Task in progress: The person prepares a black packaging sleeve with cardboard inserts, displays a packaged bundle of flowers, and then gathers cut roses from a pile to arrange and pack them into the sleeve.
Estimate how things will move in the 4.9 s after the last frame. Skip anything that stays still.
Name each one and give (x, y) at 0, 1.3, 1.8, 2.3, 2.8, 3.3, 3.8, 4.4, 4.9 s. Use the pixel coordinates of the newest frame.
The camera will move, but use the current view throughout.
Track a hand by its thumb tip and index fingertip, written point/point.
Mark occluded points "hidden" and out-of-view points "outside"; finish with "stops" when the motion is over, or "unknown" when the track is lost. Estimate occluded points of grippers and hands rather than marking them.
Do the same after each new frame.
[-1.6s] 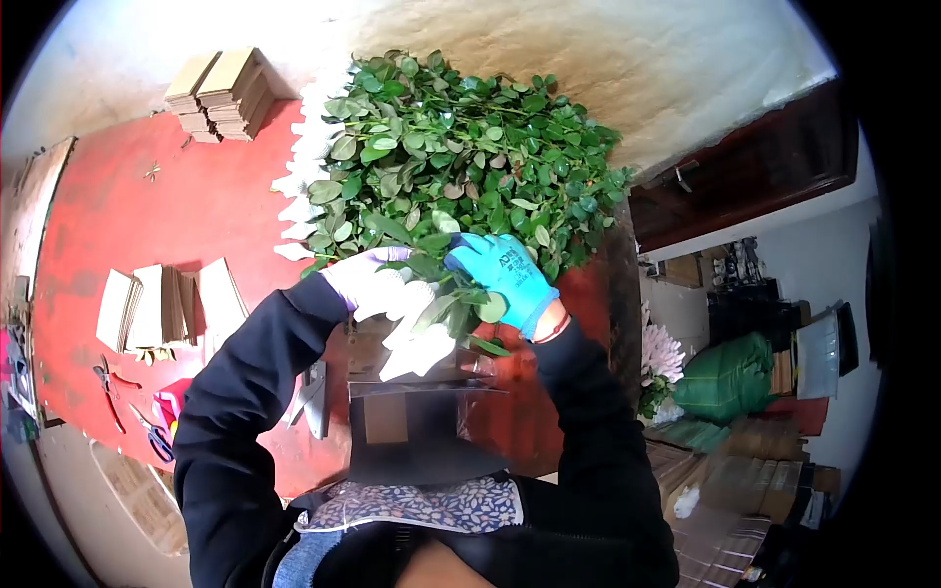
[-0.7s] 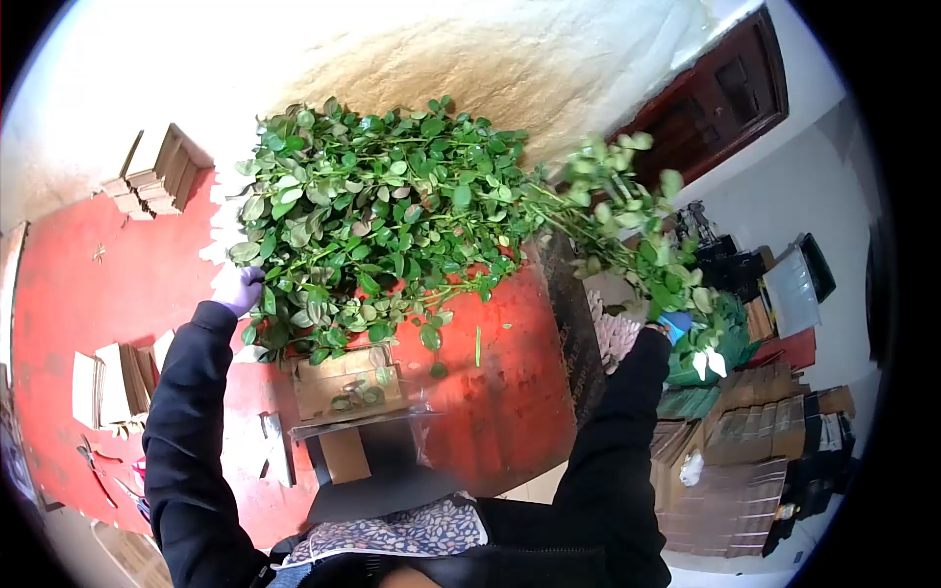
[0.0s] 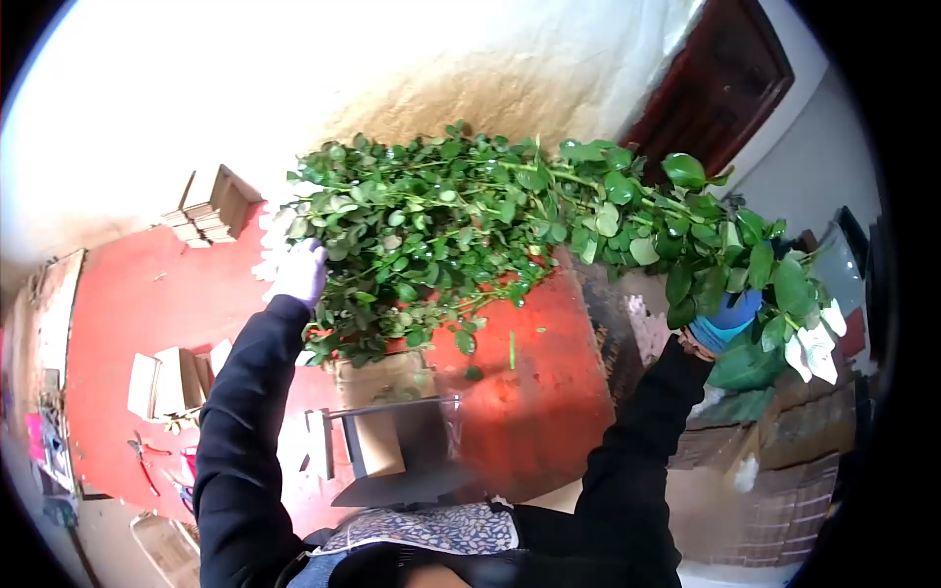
bunch of long-stemmed roses: (679, 235) (730, 298) (702, 276) (676, 275) (735, 297) (606, 393) (456, 430) (443, 437) (451, 430)
single long-stemmed rose: (412, 247) (461, 249) (470, 225) (496, 271) (447, 257) hidden hidden hidden hidden
left hand: (317, 262)/(320, 255) (351, 227)/(352, 225) (310, 216)/(311, 210) (416, 279)/(413, 273) (346, 261)/(349, 253) (299, 359)/(297, 350) (325, 471)/(339, 440) (340, 451)/(349, 447) (356, 454)/(366, 442)
right hand: (738, 266)/(738, 242) (760, 332)/(771, 324) (743, 306)/(754, 294) (736, 285)/(735, 260) (785, 366)/(788, 335) (617, 398)/(615, 377) (453, 435)/(440, 433) (429, 452)/(426, 453) (445, 443)/(433, 431)

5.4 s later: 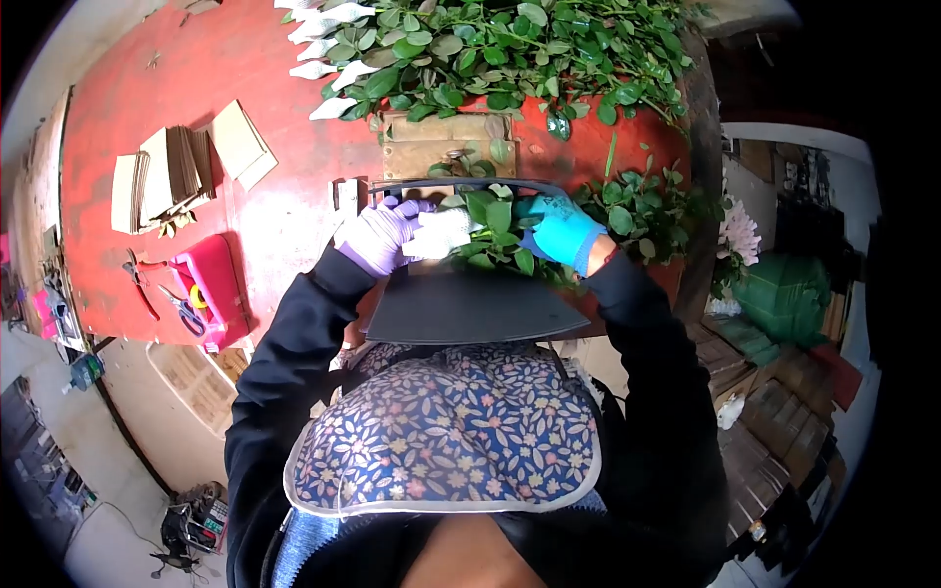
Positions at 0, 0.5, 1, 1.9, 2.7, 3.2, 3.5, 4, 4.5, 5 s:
bunch of long-stemmed roses: (532, 231) (539, 223) (524, 223) (529, 227) (536, 235) (543, 227) (546, 232) (551, 233) (532, 220) (554, 231)
single long-stemmed rose: hidden hidden hidden hidden (543, 256) (588, 238) (684, 214) (663, 230) (555, 251) hidden
left hand: (417, 250)/(438, 220) (420, 266)/(446, 235) (413, 265)/(425, 233) (417, 258)/(435, 240) (402, 252)/(425, 229) (443, 268)/(448, 244) (441, 241)/(443, 221) (438, 245)/(438, 217) (427, 214)/(433, 197) (436, 246)/(440, 204)
right hand: (522, 236)/(516, 227) (517, 225)/(503, 201) (495, 226)/(485, 198) (504, 232)/(485, 205) (515, 255)/(496, 237) (573, 232)/(558, 202) (690, 191)/(680, 160) (646, 223)/(642, 188) (533, 255)/(514, 237) (528, 236)/(508, 204)

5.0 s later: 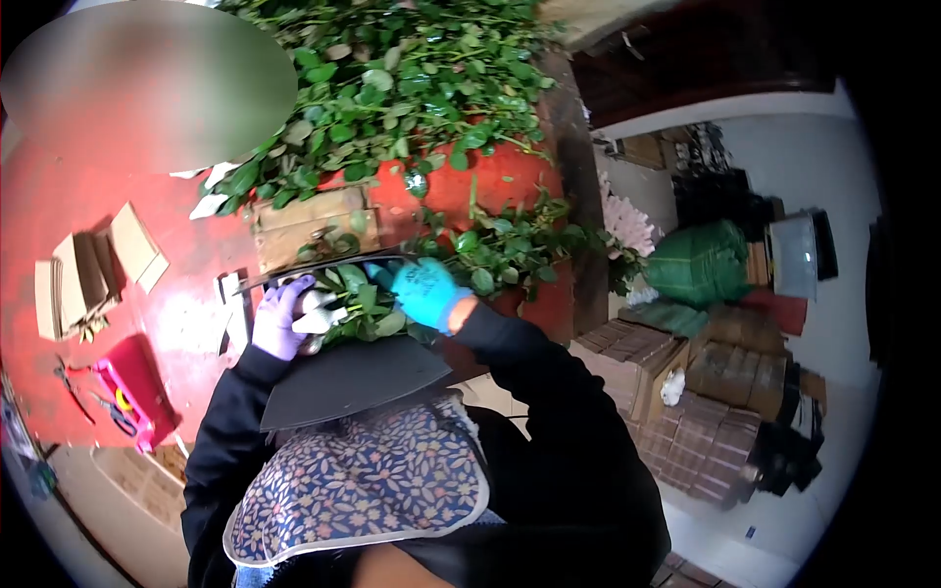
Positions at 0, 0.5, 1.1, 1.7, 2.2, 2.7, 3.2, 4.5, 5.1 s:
bunch of long-stemmed roses: (419, 282) (449, 275) (414, 283) (388, 286) (382, 287) (388, 278) (382, 277) (405, 284) (400, 279)
left hand: (314, 321)/(308, 282) (297, 320)/(310, 300) (296, 328)/(306, 307) (296, 334)/(302, 298) (301, 335)/(299, 301) (294, 304)/(292, 284) (292, 302)/(287, 286) (287, 320)/(295, 312) (277, 298)/(274, 285)
right hand: (397, 293)/(373, 268) (454, 268)/(441, 258) (431, 288)/(420, 271) (382, 282)/(381, 276) (384, 301)/(371, 277) (379, 272)/(375, 266) (358, 288)/(365, 274) (353, 292)/(336, 275) (349, 286)/(339, 270)

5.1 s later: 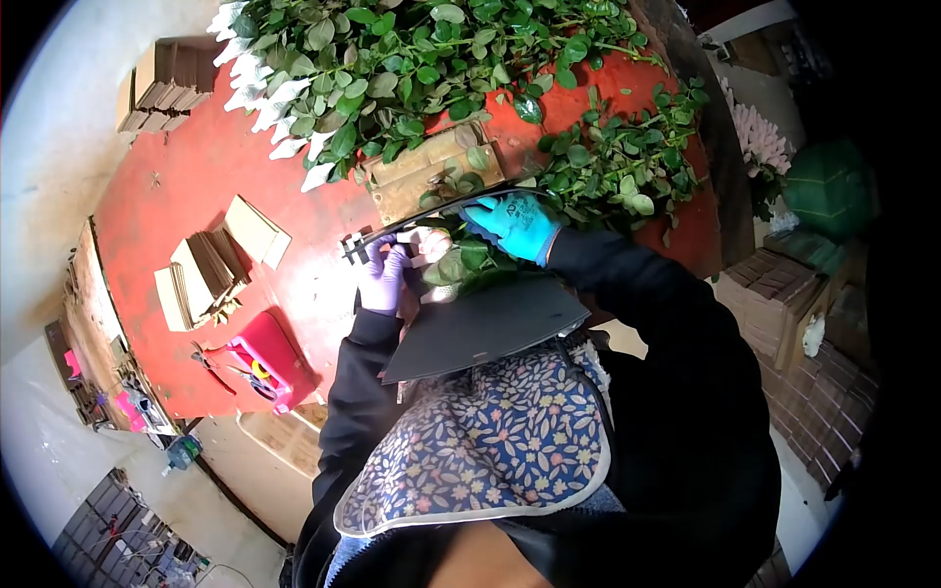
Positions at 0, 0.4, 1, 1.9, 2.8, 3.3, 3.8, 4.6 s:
bunch of long-stemmed roses: (532, 213) (533, 218) (525, 223) (519, 224) (524, 222) (506, 230) (502, 228) (506, 222)
white mesh bud sleeves: (412, 259) (416, 265) (425, 291) (418, 306) (385, 302) hidden hidden hidden
white mesh bud sleeve: (438, 294) (438, 294) (438, 294) (438, 294) (438, 294) (438, 294) (433, 294) (415, 301)
left hand: (403, 251)/(398, 238) (402, 242)/(405, 246) (424, 274)/(415, 270) (434, 282)/(429, 274) (375, 298)/(383, 304) (361, 427)/(346, 417) (422, 304)/(416, 299) (396, 304)/(390, 302)
right hand: (478, 227)/(464, 212) (478, 227)/(464, 217) (483, 226)/(466, 213) (482, 226)/(463, 212) (487, 227)/(465, 210) (472, 224)/(460, 209) (464, 294)/(447, 286) (467, 288)/(472, 280)

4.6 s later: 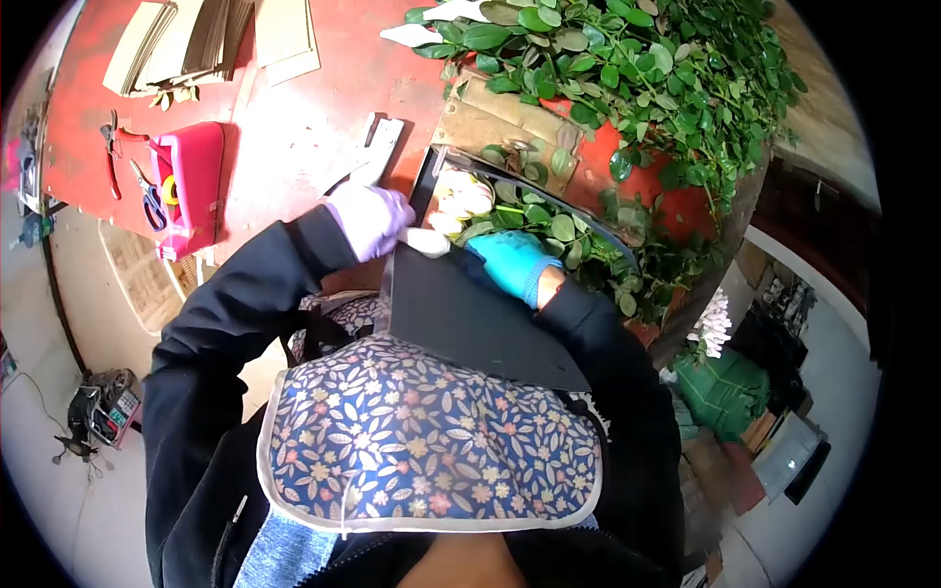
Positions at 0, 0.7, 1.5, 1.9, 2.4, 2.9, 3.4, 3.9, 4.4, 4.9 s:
bunch of long-stemmed roses: (559, 243) (551, 252) (553, 247) (549, 238) (558, 244) (563, 251) (567, 246) (564, 254) (556, 254) (561, 263)
left hand: (397, 227)/(390, 221) (391, 241)/(423, 244) (421, 254)/(425, 249) (433, 235)/(436, 232) (440, 239)/(459, 226) (435, 235)/(454, 221) (434, 237)/(462, 225) (430, 239)/(461, 227) (435, 236)/(463, 231) (447, 230)/(471, 217)
right hand: (469, 260)/(472, 254) (478, 262)/(479, 256) (469, 241)/(479, 235) (462, 243)/(474, 238) (475, 228)/(479, 214) (506, 213)/(517, 195) (494, 255)/(502, 233) (481, 206)/(481, 191) (488, 205)/(475, 180) (501, 253)/(503, 234)

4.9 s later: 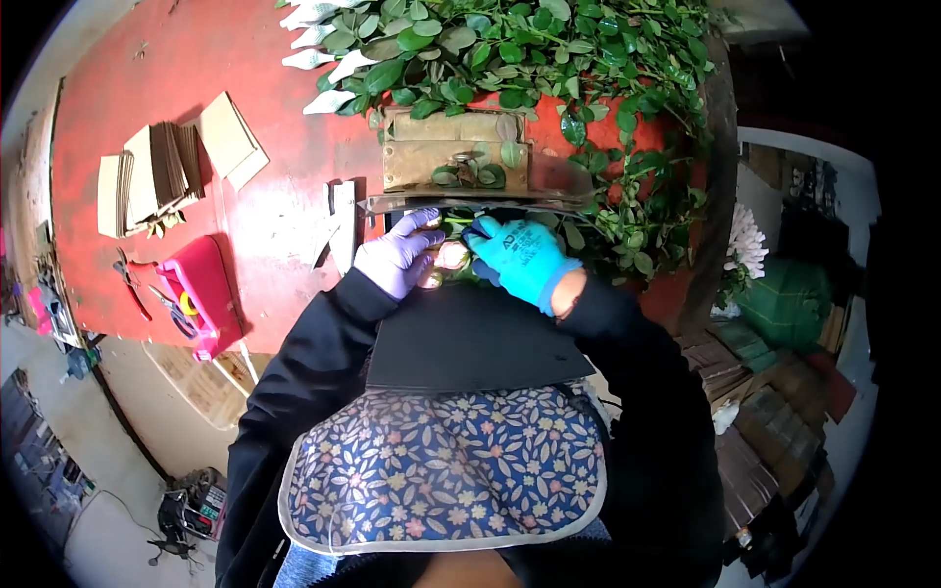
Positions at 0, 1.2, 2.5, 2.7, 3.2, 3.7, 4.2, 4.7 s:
bunch of long-stemmed roses: (541, 247) (536, 231) (546, 261) (541, 246) (529, 227) stops
left hand: (423, 258)/(441, 238) (424, 264)/(439, 241) (352, 271)/(369, 255) (340, 267)/(352, 255) (358, 249)/(357, 234) (362, 254)/(359, 238) (412, 274)/(431, 259) (418, 278)/(428, 267)
right hand: (480, 260)/(477, 241) (456, 208)/(448, 192) (467, 259)/(448, 236) (464, 236)/(453, 210) (442, 227)/(443, 192) (441, 224)/(437, 191) (454, 246)/(463, 235) (444, 244)/(455, 241)

